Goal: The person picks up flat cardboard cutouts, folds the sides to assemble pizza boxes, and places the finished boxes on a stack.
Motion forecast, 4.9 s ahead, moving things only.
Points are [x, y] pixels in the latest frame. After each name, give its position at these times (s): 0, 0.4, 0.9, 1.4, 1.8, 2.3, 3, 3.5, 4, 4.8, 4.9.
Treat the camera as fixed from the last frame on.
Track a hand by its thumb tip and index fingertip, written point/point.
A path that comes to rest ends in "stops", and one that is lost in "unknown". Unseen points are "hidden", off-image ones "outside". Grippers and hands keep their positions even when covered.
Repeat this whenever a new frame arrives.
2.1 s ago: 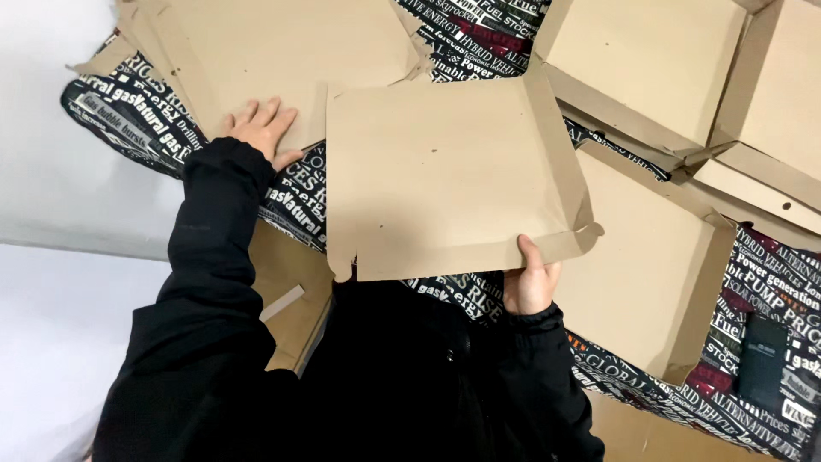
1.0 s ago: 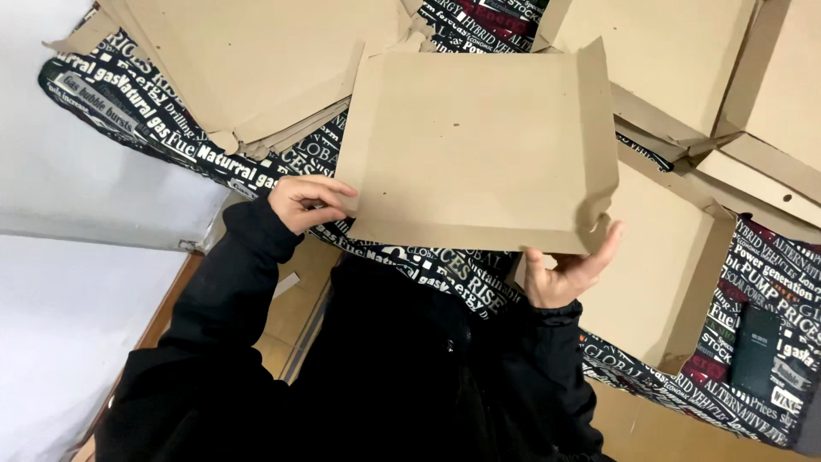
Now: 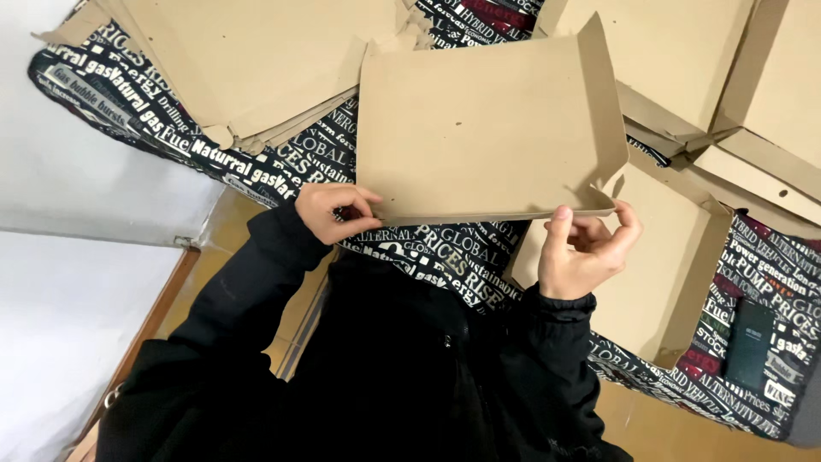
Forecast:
brown cardboard pizza box lid: [485, 131] [486, 134] [488, 144] [484, 146] [494, 146] [734, 204] outside [638, 273] [594, 262] [595, 228] [597, 221]
brown cardboard pizza box base: [635, 257] [635, 257] [635, 257] [635, 257] [635, 257] [626, 243] [613, 225] [539, 193] [623, 153] hidden hidden
left hand: [380, 221]/[371, 220] [388, 241]/[384, 238] [397, 256]/[392, 250] [399, 255]/[395, 246] [406, 246]/[408, 245] [542, 254]/[551, 242] [516, 271]/[497, 263] [493, 268]/[482, 258] [471, 263]/[481, 229] [498, 282]/[517, 235] [499, 273]/[521, 223]
right hand: [569, 208]/[611, 202] [567, 231]/[619, 219] [619, 258]/[621, 229] [612, 239]/[614, 209] [610, 234]/[601, 212] [668, 347]/[680, 312] outside [586, 356]/[634, 346] [523, 324]/[528, 297] [612, 338]/[660, 319] [613, 333]/[664, 312]

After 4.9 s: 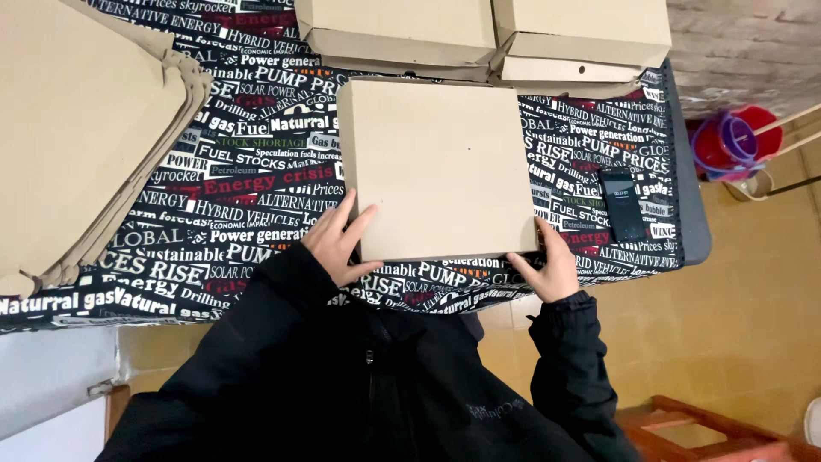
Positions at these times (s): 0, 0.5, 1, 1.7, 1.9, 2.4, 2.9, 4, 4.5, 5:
brown cardboard pizza box lid: [440, 171] [437, 162] [430, 174] [402, 0] outside outside [406, 33] stops
brown cardboard pizza box base: [62, 128] [62, 128] [62, 128] [62, 128] [62, 128] [62, 128] outside [282, 229] [445, 205] [444, 185]
left hand: [382, 261]/[374, 207] [371, 242]/[342, 179] [338, 249]/[318, 194] [342, 82]/[287, 20] [343, 36]/outside [348, 9]/outside [228, 116]/[208, 92] [296, 310]/[307, 303] [376, 314]/[382, 289] [383, 269]/[378, 268]
right hand: [508, 257]/[536, 217] [498, 244]/[515, 222] [509, 262]/[530, 234] [524, 75]/[516, 73] [506, 115]/[516, 102] [465, 195]/[464, 179] [464, 198]/[464, 184] [426, 268]/[419, 241] [465, 290]/[473, 292] [423, 277]/[429, 275]

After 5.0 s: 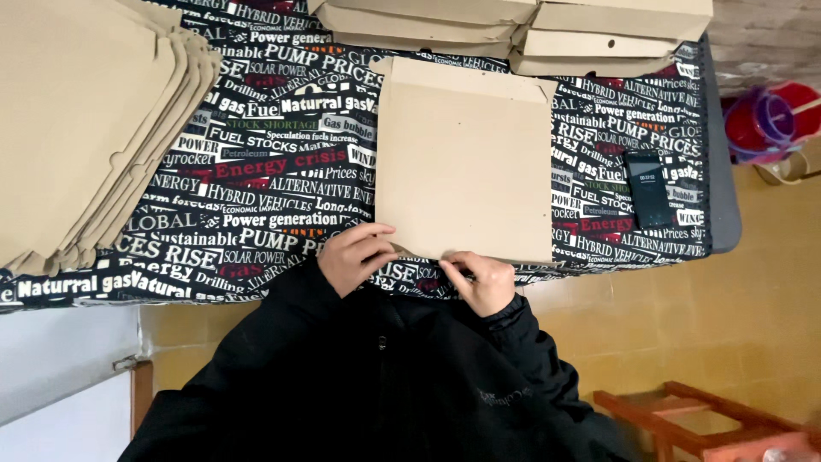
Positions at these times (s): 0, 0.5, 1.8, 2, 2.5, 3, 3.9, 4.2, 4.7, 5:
brown cardboard pizza box base: [464, 164] [471, 162] [388, 150] [387, 146] [386, 147] [397, 147] [455, 191] [442, 191] [375, 201] [375, 201]
brown cardboard pizza box lid: [64, 115] [64, 115] [64, 115] [64, 115] [64, 115] [64, 115] outside outside outside [116, 183]
left hand: [397, 252]/[393, 251] [404, 255]/[401, 253] [318, 274]/[313, 258] [315, 266]/[316, 261] [324, 249]/[326, 248] [352, 246]/[352, 246] [98, 181]/[70, 177] [72, 191]/[73, 189] [90, 232]/[116, 222] [120, 257]/[138, 258]
right hand: [438, 260]/[445, 258] [437, 260]/[443, 257] [454, 242]/[461, 207] [443, 228]/[440, 220] [444, 230]/[442, 228] [446, 233]/[435, 230] [565, 233]/[563, 234] [571, 190]/[562, 175] [556, 137]/[566, 103] [371, 274]/[346, 242]

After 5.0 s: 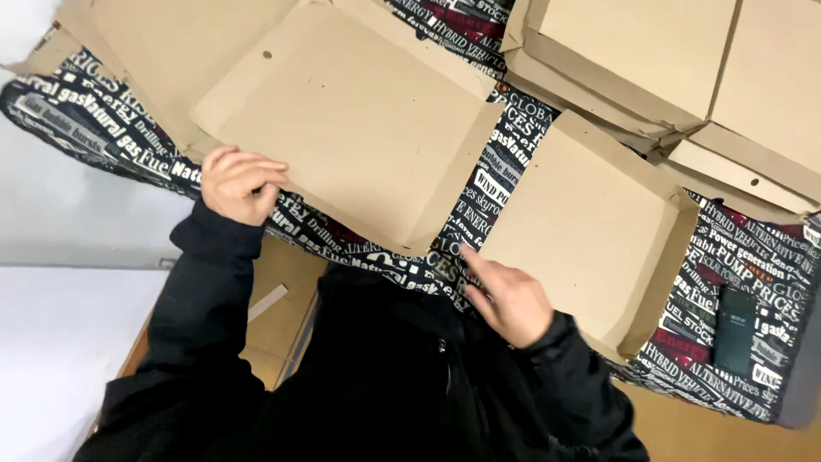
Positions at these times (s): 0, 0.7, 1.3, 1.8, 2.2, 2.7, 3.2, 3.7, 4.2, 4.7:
brown cardboard pizza box lid: [349, 122] [336, 123] [346, 123] [361, 120] [393, 131] [406, 121] [421, 191] [415, 225] [413, 247] [416, 240]
left hand: [273, 175]/[285, 183] [374, 283]/[358, 277] [393, 276]/[366, 251] [437, 249]/[415, 245] [285, 140]/[261, 130] [293, 178]/[288, 177] [276, 93]/[265, 65] [214, 67]/[253, 73] [189, 122]/[267, 92] [247, 77]/[278, 83]
right hand: [470, 287]/[465, 249] [387, 242]/[397, 232] [383, 253]/[391, 243] [428, 255]/[451, 206] [444, 243]/[489, 203] [481, 224]/[509, 196] [566, 264]/[584, 226] [571, 285]/[582, 241] [586, 290]/[587, 246] [577, 286]/[581, 244]

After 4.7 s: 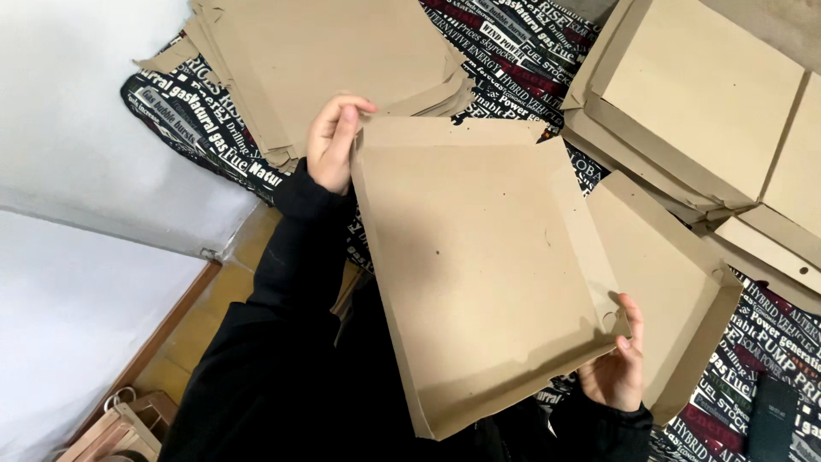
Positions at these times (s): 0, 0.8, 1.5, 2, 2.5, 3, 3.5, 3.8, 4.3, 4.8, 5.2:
brown cardboard pizza box base: [667, 289] [667, 289] [667, 289] [667, 289] [662, 282] [633, 274] [544, 223] [648, 184] [648, 188] [645, 188] [644, 179]
brown cardboard pizza box lid: [481, 263] [486, 264] [610, 232] outside outside [798, 338] [635, 263] [620, 267] [617, 267] [604, 269] [602, 264]
left hand: [351, 105]/[372, 113] [315, 133]/[396, 132] [477, 125]/[494, 111] [543, 271]/[553, 230] [519, 299]/[505, 291] [488, 318]/[476, 306] [485, 312]/[475, 298] [477, 299]/[462, 287] [458, 286]/[468, 266] [593, 157]/[552, 168] [587, 147]/[577, 151]
right hand: [616, 339]/[623, 299] [628, 338]/[633, 297] [704, 380]/[702, 327] outside outside [716, 414]/[793, 437] [529, 319]/[564, 277] [510, 313]/[526, 275] [483, 317]/[509, 277] [663, 387]/[691, 389] [643, 371]/[649, 365]

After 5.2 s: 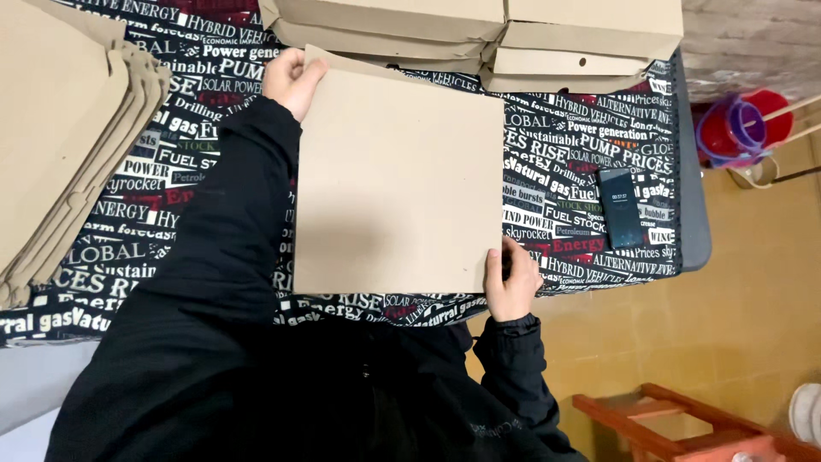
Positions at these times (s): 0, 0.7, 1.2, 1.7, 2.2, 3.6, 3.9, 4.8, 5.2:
brown cardboard pizza box lid: [400, 186] [388, 210] [365, 148] outside outside outside stops
brown cardboard pizza box base: [41, 135] [41, 135] [41, 135] [41, 135] [41, 135] [121, 142] [300, 210] [415, 179] [405, 168]
left hand: [322, 63]/[316, 72] [290, 91]/[301, 94] [240, 2]/[259, 5] [342, 94]/outside outside [146, 256]/[151, 244] [270, 333]/[290, 323] [334, 320]/[347, 303] [320, 301]/[317, 301]
right hand: [495, 253]/[502, 239] [489, 267]/[499, 240] [478, 227]/[488, 188] [519, 39]/[515, 28] [554, 36]/[552, 29] [447, 223]/[445, 208] [420, 269]/[420, 220] [396, 295]/[403, 292] [376, 293]/[380, 289]

